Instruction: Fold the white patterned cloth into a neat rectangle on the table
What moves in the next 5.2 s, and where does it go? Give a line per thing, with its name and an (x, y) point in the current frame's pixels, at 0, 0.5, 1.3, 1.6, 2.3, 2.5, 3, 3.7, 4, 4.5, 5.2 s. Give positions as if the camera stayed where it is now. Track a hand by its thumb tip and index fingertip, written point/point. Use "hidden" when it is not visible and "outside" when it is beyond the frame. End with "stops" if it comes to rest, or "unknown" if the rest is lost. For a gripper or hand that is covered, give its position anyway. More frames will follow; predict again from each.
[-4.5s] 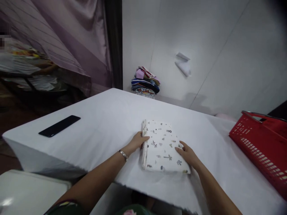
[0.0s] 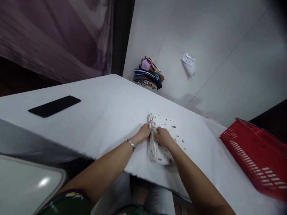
white patterned cloth: (165, 139) (166, 140) (166, 140) (166, 140) (167, 140) (169, 129) (163, 126) (164, 130) stops
left hand: (153, 130)/(152, 126) (152, 130)/(152, 127) (153, 128)/(152, 127) (152, 128)/(151, 126) (157, 128)/(152, 123) (159, 113)/(155, 106) (155, 119)/(146, 114) (149, 128)/(146, 123) (143, 125)/(141, 126) (145, 141)/(141, 136) (150, 134)/(145, 136)
right hand: (157, 134)/(156, 134) (157, 132)/(156, 133) (152, 137)/(151, 137) (155, 143)/(151, 141) (178, 133)/(177, 132) (184, 125)/(183, 122) (177, 132)/(179, 130) (176, 142)/(177, 135) (177, 146)/(174, 139) (170, 151)/(167, 146) (179, 144)/(175, 144)

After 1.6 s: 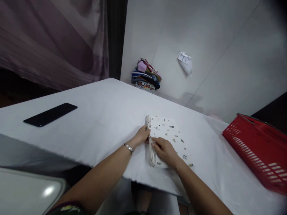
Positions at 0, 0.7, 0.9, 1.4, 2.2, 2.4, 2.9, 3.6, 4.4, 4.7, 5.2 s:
white patterned cloth: (165, 142) (167, 142) (168, 130) (162, 127) (163, 131) stops
left hand: (151, 130)/(150, 128) (155, 129)/(151, 125) (156, 114)/(152, 107) (153, 121)/(144, 115) (147, 130)/(144, 125) (141, 128)/(139, 129) (144, 143)/(139, 139) (148, 136)/(144, 138) (145, 135)/(143, 139) (147, 137)/(143, 140) (148, 134)/(145, 141)
right hand: (153, 145)/(150, 144) (177, 133)/(177, 132) (183, 124)/(182, 121) (177, 132)/(179, 130) (176, 142)/(177, 135) (177, 147)/(174, 140) (170, 152)/(166, 147) (178, 145)/(175, 145) stops

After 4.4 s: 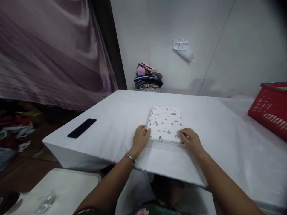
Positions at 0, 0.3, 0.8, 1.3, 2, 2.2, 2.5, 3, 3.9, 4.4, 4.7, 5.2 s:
left hand: (149, 130)/(149, 134) (152, 132)/(149, 135) (150, 129)/(149, 135) (148, 129)/(147, 133) (145, 131)/(146, 132) (146, 131)/(146, 133) (146, 131)/(146, 132) (146, 131)/(145, 134) (153, 126)/(148, 130) (149, 124)/(148, 130) (151, 126)/(147, 130) (150, 121)/(149, 125)

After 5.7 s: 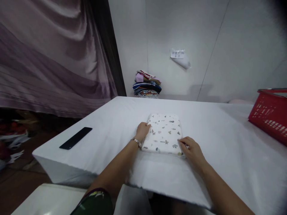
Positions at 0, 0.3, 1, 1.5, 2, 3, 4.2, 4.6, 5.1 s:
white patterned cloth: (164, 134) (164, 133) (164, 134) (163, 135) (163, 134) (172, 133) (182, 126) stops
left hand: (150, 126)/(149, 131) (150, 125)/(148, 131) (152, 119)/(150, 123) (152, 117)/(150, 120) (152, 121)/(149, 119) (154, 125)/(147, 121) (160, 129)/(164, 127) (160, 127)/(163, 128) (160, 132)/(163, 128)
right hand: (181, 143)/(178, 144) (181, 142)/(178, 143) (181, 141)/(178, 142) (181, 141)/(178, 142) (185, 134)/(184, 132) (182, 123)/(185, 121) (187, 138)/(185, 138) (187, 137)/(184, 138) (187, 142)/(182, 140)

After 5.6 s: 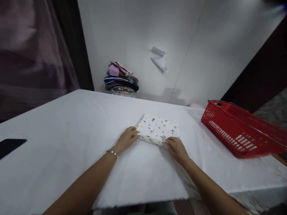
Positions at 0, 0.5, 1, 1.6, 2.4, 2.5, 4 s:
white patterned cloth: (157, 131) (158, 131) (161, 133) (161, 136) stops
left hand: (138, 135)/(139, 134) (139, 129)/(136, 127) (142, 136)/(137, 132) (143, 140)/(138, 138) (143, 134)/(140, 135) (143, 135)/(140, 136) (141, 128)/(141, 128)
right hand: (167, 146)/(163, 143) (179, 138)/(180, 136) (178, 138)/(183, 132) (181, 142)/(184, 135) (156, 135)/(153, 130) (150, 128)/(149, 128) (142, 126)/(141, 129)

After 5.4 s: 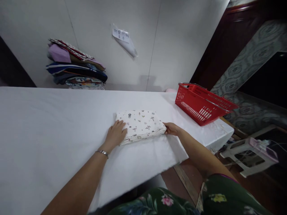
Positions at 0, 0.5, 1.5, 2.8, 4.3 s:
left hand: (126, 129)/(126, 124) (125, 129)/(125, 124) (125, 130)/(125, 124) (130, 119)/(126, 113) (127, 141)/(127, 136)
right hand: (161, 123)/(160, 127) (163, 133)/(160, 129) (162, 130)/(161, 128) (140, 119)/(142, 113) (152, 135)/(149, 135)

